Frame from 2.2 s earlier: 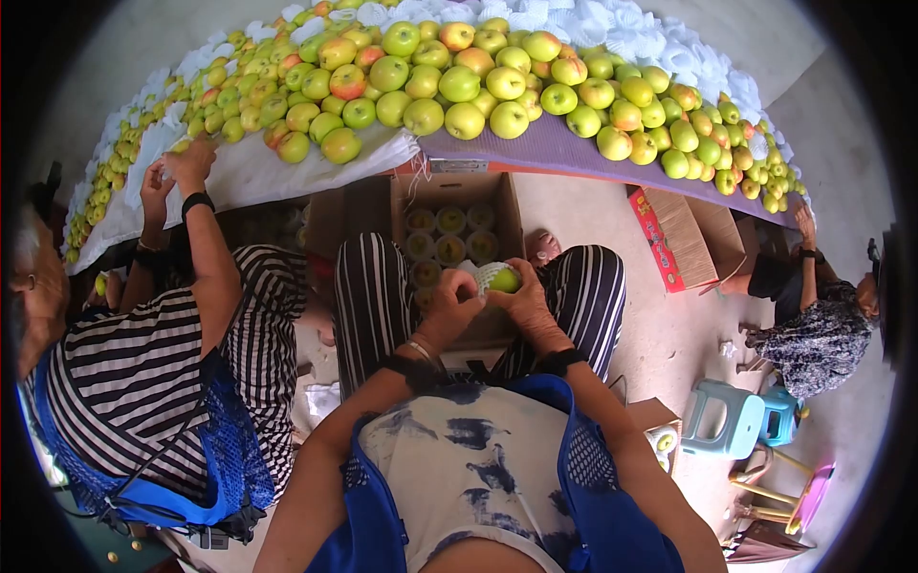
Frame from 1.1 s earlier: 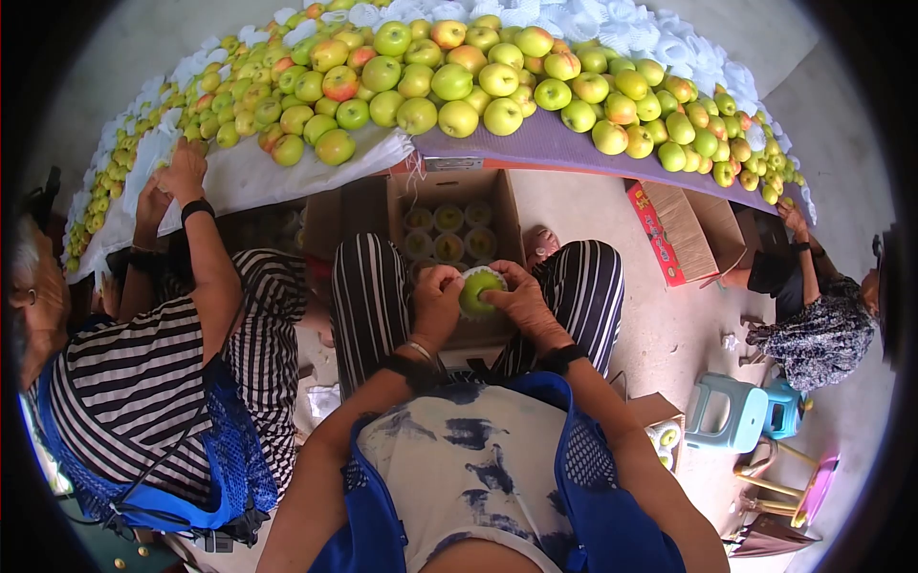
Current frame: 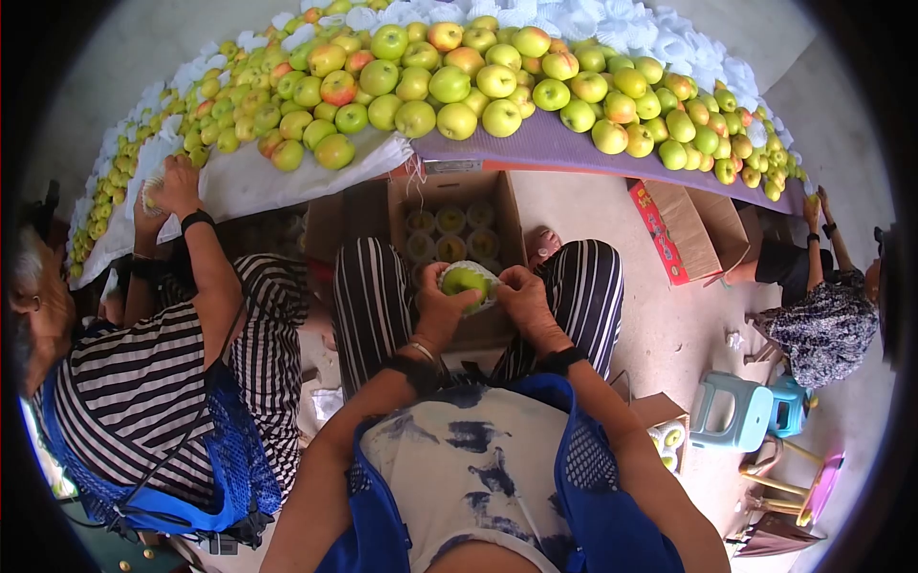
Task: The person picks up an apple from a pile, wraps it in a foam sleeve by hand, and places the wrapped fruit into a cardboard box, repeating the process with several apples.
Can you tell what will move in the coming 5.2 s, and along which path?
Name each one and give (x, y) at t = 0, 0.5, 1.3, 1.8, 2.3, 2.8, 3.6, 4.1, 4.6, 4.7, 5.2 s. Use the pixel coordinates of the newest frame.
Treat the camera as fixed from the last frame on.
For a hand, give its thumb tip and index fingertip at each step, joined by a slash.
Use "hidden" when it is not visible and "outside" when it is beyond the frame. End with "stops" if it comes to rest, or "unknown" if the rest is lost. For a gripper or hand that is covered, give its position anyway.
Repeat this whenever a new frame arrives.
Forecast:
green apple: (463, 286) (457, 285) (474, 287) (480, 283) (459, 283) (469, 293) (478, 299) (474, 297) stops
left hand: (475, 294)/(450, 266) (470, 289)/(455, 268) (454, 282)/(474, 265) (459, 283)/(475, 266) (445, 287)/(441, 269) (453, 290)/(465, 282) (456, 284)/(481, 277) (463, 288)/(475, 270) (469, 290)/(464, 270) stops
right hand: (492, 287)/(494, 283) (489, 293)/(479, 281) (499, 271)/(501, 279) (509, 272)/(502, 264) (483, 277)/(481, 272) (490, 283)/(488, 276) (494, 269)/(496, 269) (486, 280)/(490, 270) (484, 278)/(485, 267) (483, 276)/(485, 266) (483, 270)/(480, 259)

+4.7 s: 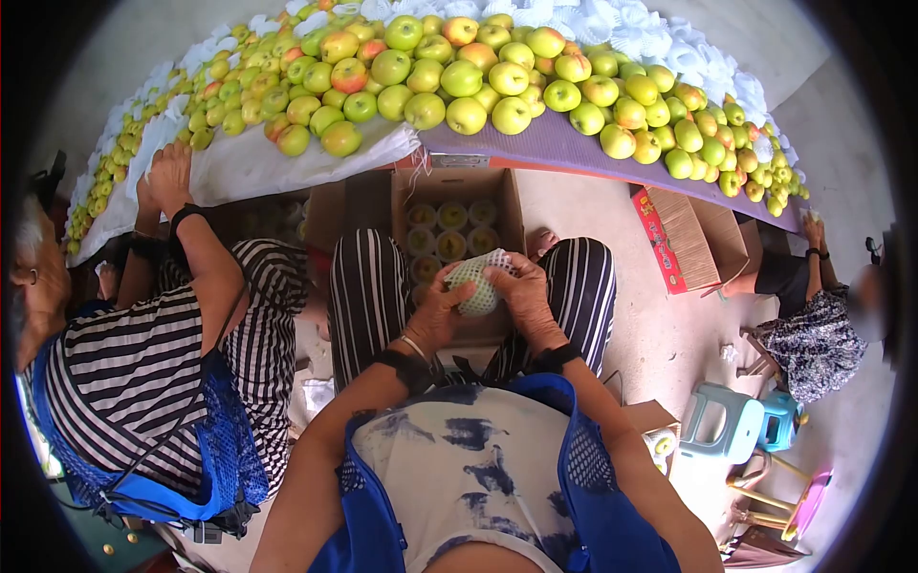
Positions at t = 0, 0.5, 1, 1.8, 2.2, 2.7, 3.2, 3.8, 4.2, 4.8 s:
green apple: (473, 288) (469, 290) (453, 267) (446, 261) (471, 279) (485, 290) (479, 289) (469, 274) (465, 265) (465, 265)
white foam net sleeve: (476, 282) (469, 285) (450, 265) (442, 270) (462, 283) (475, 293) (472, 292) (468, 284) (464, 276) (466, 276)
left hand: (469, 284)/(468, 265) (468, 282)/(467, 264) (433, 264)/(457, 252) (415, 259)/(453, 244) (438, 271)/(472, 255) (453, 272)/(485, 266) (448, 270)/(477, 260) (431, 260)/(468, 249) (426, 258)/(460, 245) (428, 258)/(461, 243)
right hand: (486, 271)/(488, 263) (486, 266)/(484, 255) (458, 292)/(447, 278) (458, 294)/(460, 278) (489, 272)/(495, 245) (504, 257)/(501, 257) (501, 265)/(496, 263) (512, 270)/(503, 263) (508, 268)/(500, 271) (511, 270)/(507, 271)

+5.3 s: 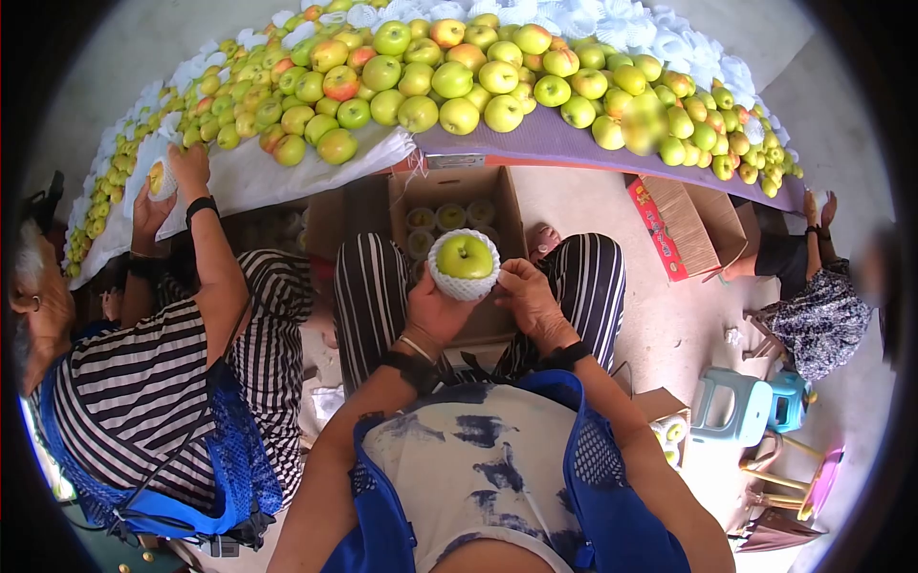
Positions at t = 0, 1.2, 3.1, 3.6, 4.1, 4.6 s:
green apple: (463, 261) (472, 264) (471, 270) (471, 270) (478, 282) (473, 271)
left hand: (431, 259)/(459, 241) (446, 267)/(467, 256) (441, 272)/(469, 252) (445, 269)/(469, 251) (468, 280)/(479, 265) (431, 259)/(465, 258)

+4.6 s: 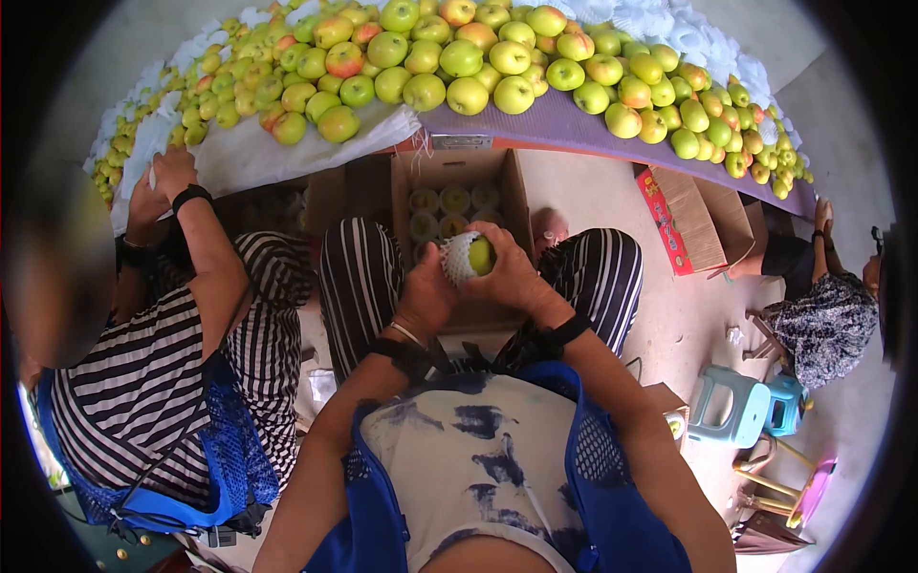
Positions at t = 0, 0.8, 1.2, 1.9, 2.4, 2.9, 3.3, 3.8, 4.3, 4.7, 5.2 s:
green apple: (475, 256) (456, 226) (468, 265) (468, 267) (465, 255) (463, 246) (460, 256) stops
white foam net sleeve: (460, 258) (452, 231) (467, 266) (467, 266) (464, 255) (463, 246) (459, 257) stops
white foam net sleeve: hidden hidden hidden hidden hidden hidden hidden hidden hidden (571, 8) (549, 47)
left hand: (431, 243)/(467, 242) (397, 245)/(419, 247) (397, 242)/(423, 240) (413, 234)/(436, 240) (414, 232)/(436, 239) (416, 231)/(440, 239) (421, 230)/(445, 236) (444, 243)/(466, 255) (444, 241)/(463, 252) (445, 234)/(462, 242) (453, 248)/(470, 252)
right hand: (466, 284)/(475, 226) (453, 254)/(472, 238) (462, 289)/(464, 287) (453, 294)/(459, 286) (451, 302)/(462, 281) (446, 289)/(465, 274) (460, 298)/(464, 274) (490, 185)/(485, 181) (608, 19)/(605, 19) (587, 27)/(582, 20) (599, 54)/(592, 51)

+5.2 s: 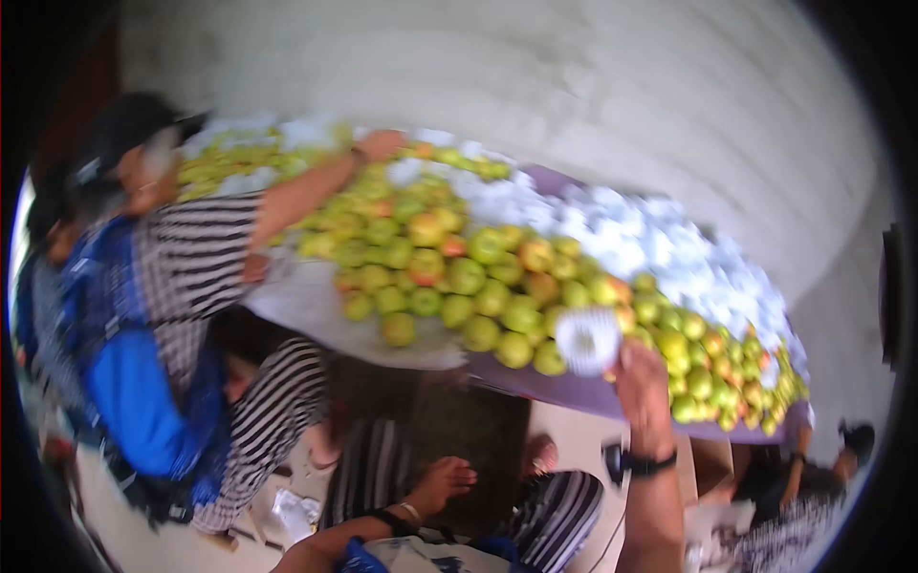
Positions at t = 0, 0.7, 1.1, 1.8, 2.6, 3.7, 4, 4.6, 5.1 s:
white foam net sleeve: (588, 341) (464, 499) (474, 502) (463, 515) (453, 505) hidden hidden (450, 473) (453, 473)
left hand: (453, 457)/(465, 464) (447, 499)/(462, 489) (466, 522)/(468, 508) (453, 506)/(471, 505) (454, 494)/(462, 486) (431, 465)/(425, 490) (433, 467)/(424, 491) (435, 457)/(446, 460) (443, 467)/(450, 463)
right hand: (623, 357)/(619, 349) (473, 504)/(470, 490) (492, 501)/(496, 498) (482, 518)/(486, 515) (452, 522)/(458, 486) (423, 501)/(431, 501) (427, 496)/(431, 495) (441, 483)/(449, 478) (455, 482)/(465, 479)

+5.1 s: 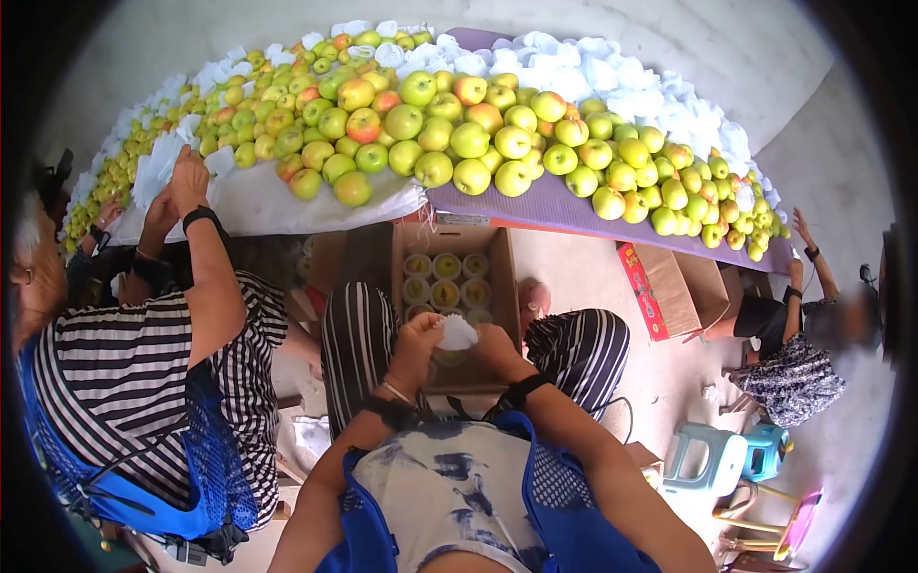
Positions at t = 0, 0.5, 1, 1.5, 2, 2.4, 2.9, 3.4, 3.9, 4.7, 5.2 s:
white foam net sleeve: (455, 334) (448, 324) (447, 322) (444, 315) (434, 296) (453, 309) (458, 321) (440, 327) (454, 338) (464, 321) (462, 325)
yellow-green apple: (512, 142) (512, 142) (512, 142) (522, 136) (497, 275) (475, 327) (477, 346) (471, 342) (476, 325) (477, 331) (464, 327)
left hand: (441, 328)/(448, 322) (425, 319)/(432, 317) (422, 320)/(429, 316) (420, 315)/(428, 311) (413, 302)/(445, 284) (444, 318)/(467, 301) (451, 338)/(451, 318) (438, 325)/(433, 326) (457, 333)/(455, 330) (466, 341)/(456, 329) (459, 334)/(449, 316)
right hand: (459, 346)/(469, 340) (494, 305)/(503, 275) (508, 158)/(529, 123) (503, 138)/(523, 129) (481, 284)/(500, 256) (486, 329)/(494, 302) (477, 363)/(468, 337) (479, 351)/(462, 330) (483, 330)/(467, 318) (468, 349)/(484, 312) (479, 343)/(482, 320)

